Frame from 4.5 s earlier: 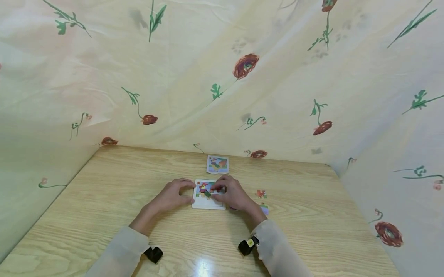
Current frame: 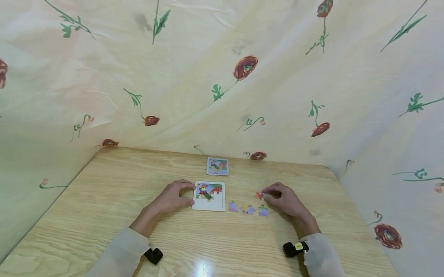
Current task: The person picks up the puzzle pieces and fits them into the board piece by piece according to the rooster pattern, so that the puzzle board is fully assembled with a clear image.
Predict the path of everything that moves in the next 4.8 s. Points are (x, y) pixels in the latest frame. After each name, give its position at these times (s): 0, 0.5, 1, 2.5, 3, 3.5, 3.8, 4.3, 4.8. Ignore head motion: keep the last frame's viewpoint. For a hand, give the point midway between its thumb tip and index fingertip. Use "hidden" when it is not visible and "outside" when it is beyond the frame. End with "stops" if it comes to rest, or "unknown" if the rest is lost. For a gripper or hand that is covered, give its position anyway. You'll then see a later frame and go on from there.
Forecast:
red-orange puzzle piece: (260, 195) (260, 196) (259, 193) (226, 192) (218, 194) stops
right hand: (271, 196) (270, 196) (270, 194) (237, 194) (229, 197) (228, 197) (228, 197) (224, 195) (223, 197)

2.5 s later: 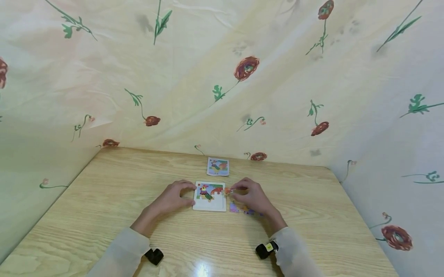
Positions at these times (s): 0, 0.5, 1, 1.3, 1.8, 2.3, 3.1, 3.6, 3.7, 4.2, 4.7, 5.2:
red-orange puzzle piece: (228, 192) (219, 193) stops
right hand: (238, 193) (230, 196) (229, 196) (229, 196) (225, 194) (224, 196) (225, 196) (242, 203) (243, 206) (245, 208) (245, 207) (243, 203)

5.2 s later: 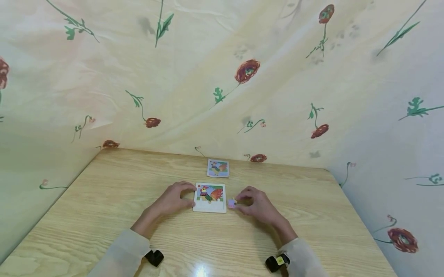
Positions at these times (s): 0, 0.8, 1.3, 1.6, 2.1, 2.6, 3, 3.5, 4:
purple corner puzzle piece: (232, 203) (211, 204) (202, 203) stops
right hand: (242, 205) (221, 204) (213, 204) (210, 206) (209, 208) (207, 206) (206, 206) (208, 203) (224, 199)

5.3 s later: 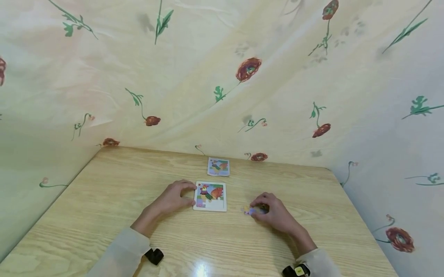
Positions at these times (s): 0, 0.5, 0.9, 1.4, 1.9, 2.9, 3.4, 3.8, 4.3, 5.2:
yellow and purple puzzle piece: (249, 211) (249, 209) (239, 205) (227, 204) (215, 203) (210, 203) stops
right hand: (258, 211) (258, 210) (249, 207) (236, 206) (223, 204) (219, 205) (215, 204) (215, 205) (215, 205) (248, 200)

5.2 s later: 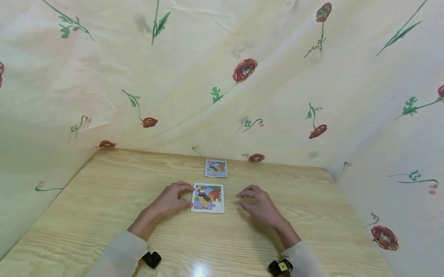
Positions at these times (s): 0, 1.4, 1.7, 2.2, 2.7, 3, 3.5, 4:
purple and green puzzle piece: hidden (262, 213) (258, 212) (239, 206) (223, 204) (218, 204) (216, 205) (215, 206)
right hand: (245, 201) (270, 215) (266, 213) (248, 207) (233, 206) (227, 206) (225, 207) (222, 206)

